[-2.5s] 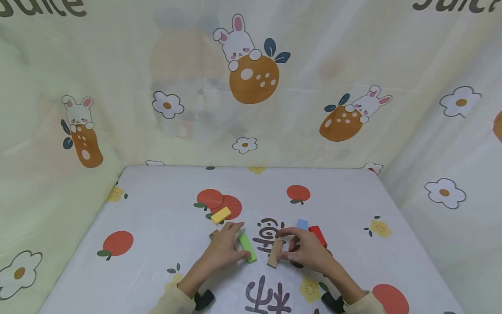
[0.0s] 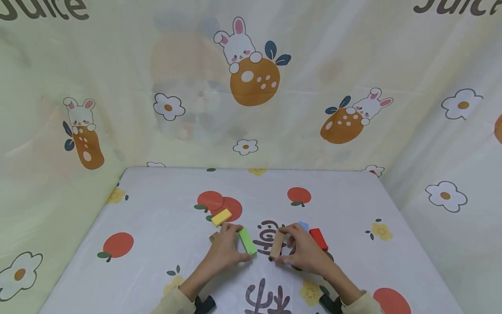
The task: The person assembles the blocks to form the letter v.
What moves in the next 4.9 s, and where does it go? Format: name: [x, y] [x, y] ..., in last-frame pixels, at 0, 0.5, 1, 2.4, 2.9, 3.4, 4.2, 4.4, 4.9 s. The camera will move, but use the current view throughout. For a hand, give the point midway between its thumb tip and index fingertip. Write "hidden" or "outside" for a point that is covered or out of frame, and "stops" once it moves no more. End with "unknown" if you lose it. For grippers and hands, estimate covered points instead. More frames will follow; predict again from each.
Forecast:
green block: [247, 242] [246, 238] [249, 235] [256, 238] stops
left hand: [256, 240] [255, 236] [258, 233] [264, 236] stops

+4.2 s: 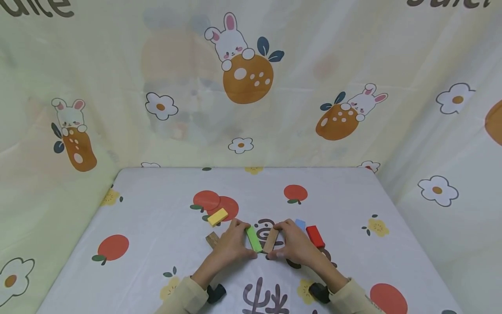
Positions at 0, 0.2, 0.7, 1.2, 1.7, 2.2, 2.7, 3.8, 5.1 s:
left hand: [263, 237] [263, 237] [264, 235] [269, 236] [276, 253] [276, 257] [276, 258] unknown
right hand: [278, 240] [278, 239] [280, 236] [288, 228] [302, 225] [304, 228] [305, 228] [304, 227] [298, 222]

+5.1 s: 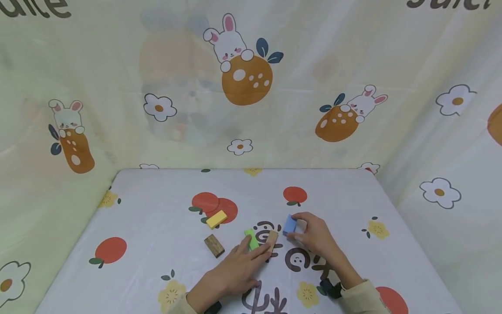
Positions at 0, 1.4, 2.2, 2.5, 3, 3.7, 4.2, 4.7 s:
blue block: [290, 225] [280, 221] stops
right hand: [297, 224] [289, 221] [286, 221] stops

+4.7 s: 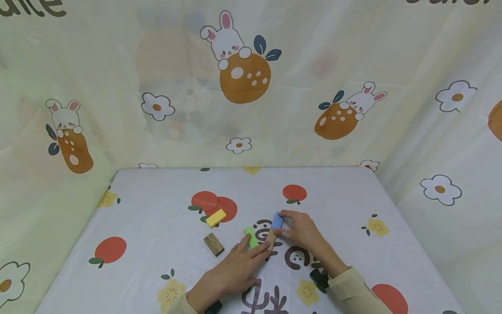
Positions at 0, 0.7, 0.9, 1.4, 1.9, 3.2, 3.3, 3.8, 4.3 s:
red block: hidden [315, 239] [315, 239] [314, 237] [314, 237] [309, 226] [309, 222] [304, 214] [298, 210]
right hand: [285, 220] [302, 220] [310, 223] [321, 235] [322, 235] [317, 226] [316, 223] [312, 215] [307, 210]

